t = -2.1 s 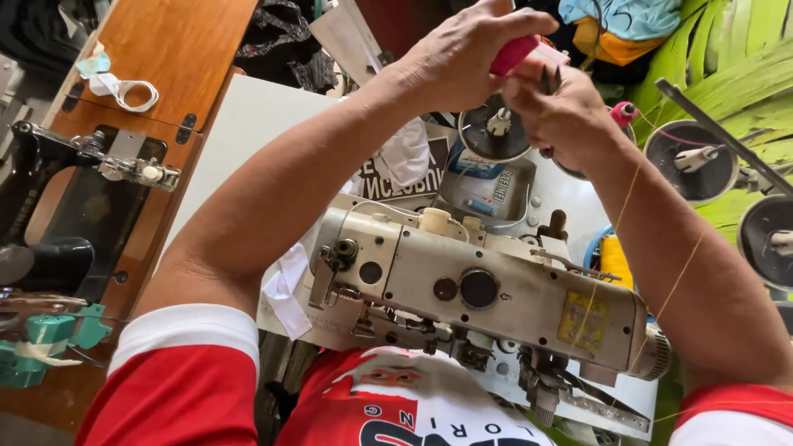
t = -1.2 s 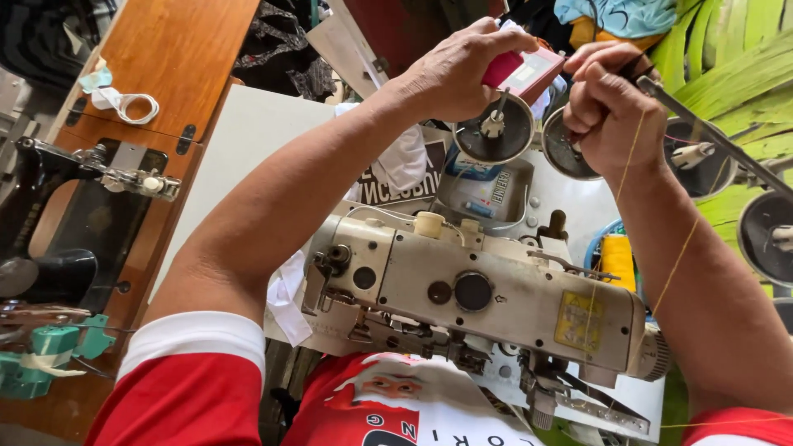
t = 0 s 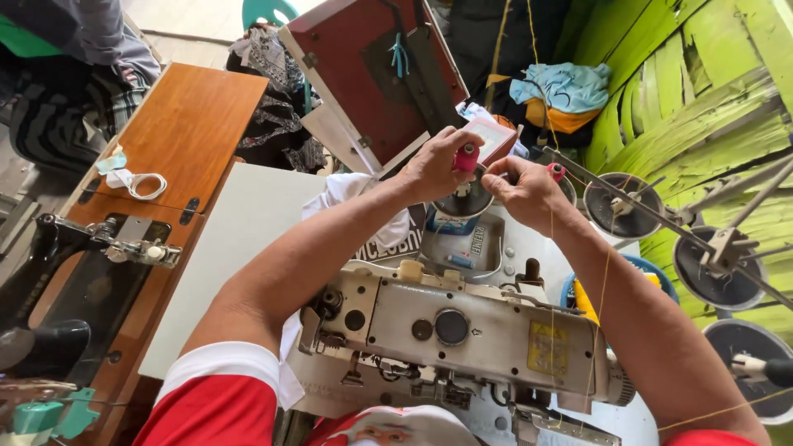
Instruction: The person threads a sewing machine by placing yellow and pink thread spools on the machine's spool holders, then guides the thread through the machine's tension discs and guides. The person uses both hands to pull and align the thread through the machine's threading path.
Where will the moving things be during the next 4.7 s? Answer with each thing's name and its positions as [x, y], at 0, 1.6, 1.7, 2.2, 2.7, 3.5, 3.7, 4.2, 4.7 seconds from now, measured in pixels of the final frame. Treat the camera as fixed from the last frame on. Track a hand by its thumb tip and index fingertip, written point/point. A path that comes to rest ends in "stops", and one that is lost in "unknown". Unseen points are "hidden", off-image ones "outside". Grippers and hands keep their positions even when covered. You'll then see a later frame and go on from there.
dark thread snips: hidden hidden hidden hidden [519, 118] [541, 117] [552, 113] [518, 106] [502, 94]
yellow thread strand: [502, 43] [502, 43] [484, 44] [442, 27] [468, 70] [473, 85] [483, 66] [467, 84] [474, 87]
left hand: [475, 180]/[481, 145] outside outside [420, 56]/[428, 63] [452, 106]/[463, 86] [463, 113]/[456, 127] [469, 112]/[472, 87] [462, 111]/[458, 122] [462, 108]/[462, 116]
right hand: [483, 178]/[485, 181] [485, 193]/[488, 202] [487, 186]/[490, 195] [476, 141]/[480, 148] [473, 113]/[472, 116] [499, 110]/[503, 123] [505, 105]/[503, 120] [475, 98]/[479, 115] [468, 87]/[458, 52]

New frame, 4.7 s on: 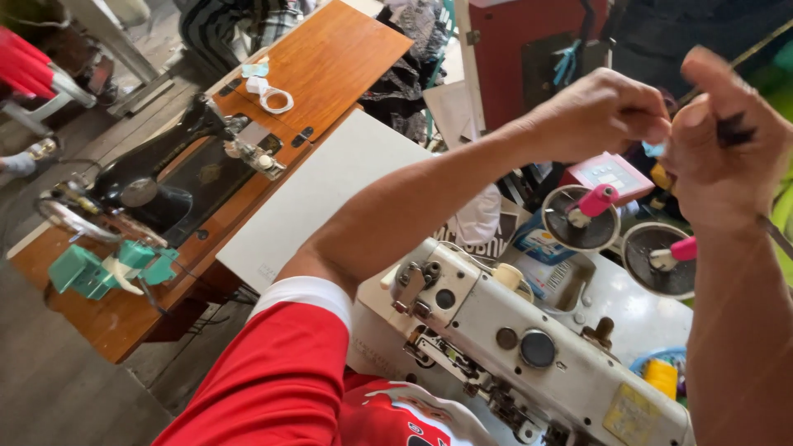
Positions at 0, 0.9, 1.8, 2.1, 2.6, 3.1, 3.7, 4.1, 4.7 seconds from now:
dark thread snips: [734, 130] [723, 141] [715, 152] [645, 184] [693, 164] [753, 140] [749, 142] [698, 156] [750, 135]
yellow thread strand: [675, 114] [671, 123] [723, 70] [724, 69] [725, 68] [726, 67] [721, 80] [710, 86] [724, 88]
left hand: [665, 130]/[658, 138] [658, 130]/[652, 144] [712, 101]/[710, 106] [674, 79]/[707, 100] [684, 104]/[694, 115] [674, 107]/[693, 114] [691, 90]/[682, 114] [697, 96]/[670, 121] [718, 104]/[675, 132]
right hand: [698, 109]/[701, 70] [685, 117]/[673, 135] [672, 113]/[679, 133] [703, 123]/[687, 141] [727, 119]/[703, 160] [710, 102]/[701, 127] [736, 99]/[701, 126] [725, 108]/[694, 134] [722, 103]/[700, 118]

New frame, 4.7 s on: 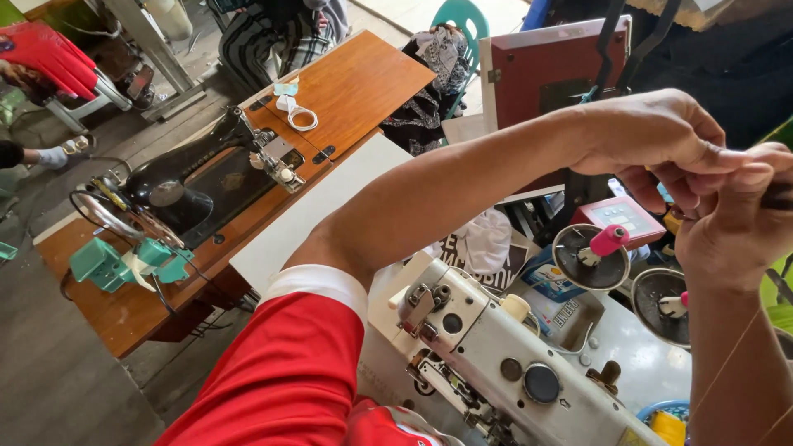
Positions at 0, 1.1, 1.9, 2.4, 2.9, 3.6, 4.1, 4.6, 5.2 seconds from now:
dark thread snips: [777, 196] [733, 223] [737, 217] [744, 234] [731, 265] [711, 270] [774, 277] [784, 241] hidden
yellow thread strand: [752, 150] [668, 161] [669, 164] [669, 191] [675, 213] [658, 172] [721, 172] [698, 176] [711, 173]
left hand: [747, 165]/[703, 186] [675, 163]/[676, 174] [673, 165]/[677, 179] [680, 189]/[678, 200] [685, 200]/[682, 211] [684, 112]/[683, 128] [695, 221]/[699, 230] [697, 145]/[691, 171] [553, 210]/[539, 222]
right hand: [749, 163]/[726, 175] [696, 181]/[711, 162] [706, 191]/[708, 152] [697, 202]/[685, 204] [693, 229]/[691, 235] [667, 235]/[669, 244] [722, 237]/[723, 252] [747, 205]/[727, 230] [715, 237]/[717, 226]

